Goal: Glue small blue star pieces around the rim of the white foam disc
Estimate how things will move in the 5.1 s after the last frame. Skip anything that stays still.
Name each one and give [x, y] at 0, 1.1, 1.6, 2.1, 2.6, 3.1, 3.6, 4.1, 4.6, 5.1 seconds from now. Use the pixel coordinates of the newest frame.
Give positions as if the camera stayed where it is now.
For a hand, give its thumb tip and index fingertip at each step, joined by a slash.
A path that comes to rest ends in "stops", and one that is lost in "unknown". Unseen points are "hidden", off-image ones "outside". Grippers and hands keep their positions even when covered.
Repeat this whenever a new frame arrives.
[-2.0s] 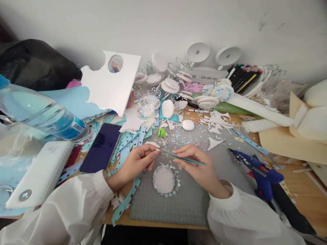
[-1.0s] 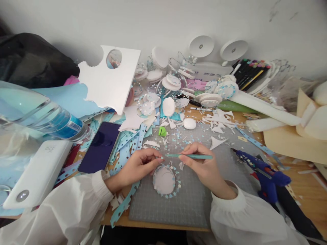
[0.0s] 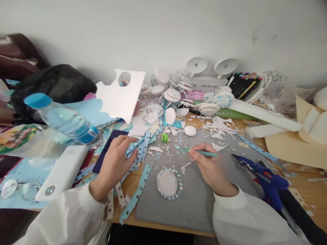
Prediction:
teal tweezers: [201, 152] [200, 154] [195, 155] [198, 156] stops
small blue star piece: [185, 150] [182, 151] [175, 153] [177, 153] stops
left hand: [137, 149]/[136, 144] [89, 159]/[92, 150] [89, 158]/[97, 147] unknown

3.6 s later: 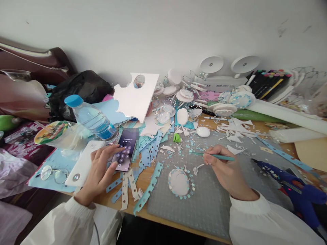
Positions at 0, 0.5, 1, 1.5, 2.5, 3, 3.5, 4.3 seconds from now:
left hand: [116, 161]/[121, 146] [111, 158]/[116, 146] [127, 159]/[133, 149] [120, 157]/[123, 146] [127, 152]/[131, 143] [113, 145]/[117, 137] [116, 145]/[119, 141] [118, 147]/[126, 142]

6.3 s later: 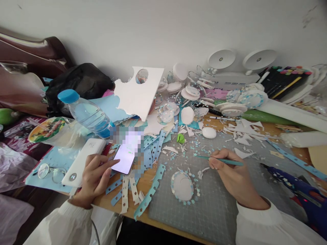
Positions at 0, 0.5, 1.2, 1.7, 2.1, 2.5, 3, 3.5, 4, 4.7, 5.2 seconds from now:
teal tweezers: [220, 160] [219, 160] [219, 160] [219, 160] [220, 160] [219, 160] [219, 161] [218, 160] [209, 158] stops
small blue star piece: [195, 154] [195, 155] [195, 155] [195, 155] [195, 155] [195, 155] [195, 155] [194, 155] [186, 155] [190, 156] [190, 156]
left hand: [108, 168]/[119, 161] [115, 175]/[126, 166] [112, 162]/[118, 155] [113, 160]/[119, 152] [112, 163]/[119, 156] [109, 167]/[117, 162] [111, 165]/[118, 156] [114, 160]/[117, 145] [112, 159]/[116, 148] [111, 168]/[120, 157] [115, 171]/[124, 162]
right hand: [212, 158]/[216, 161] [211, 159]/[216, 161] [212, 159]/[216, 161] [212, 159]/[217, 162] [212, 159]/[216, 161] [211, 159]/[216, 161] [211, 159]/[216, 161] [209, 159]/[214, 161] [202, 157]/[208, 161] stops

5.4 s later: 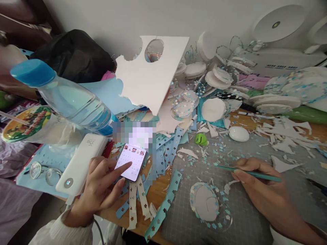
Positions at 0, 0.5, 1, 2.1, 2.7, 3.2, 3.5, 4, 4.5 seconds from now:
left hand: [120, 177]/[132, 164] [120, 179]/[131, 168] [122, 178]/[132, 165] [111, 167]/[121, 154] [113, 166]/[123, 150] [116, 168]/[126, 152] [108, 167]/[119, 149] [112, 167]/[124, 152] [112, 181]/[129, 169]

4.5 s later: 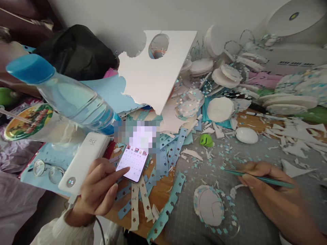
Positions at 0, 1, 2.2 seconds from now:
left hand: [114, 182]/[131, 170] [127, 183]/[140, 165] [115, 167]/[121, 149]

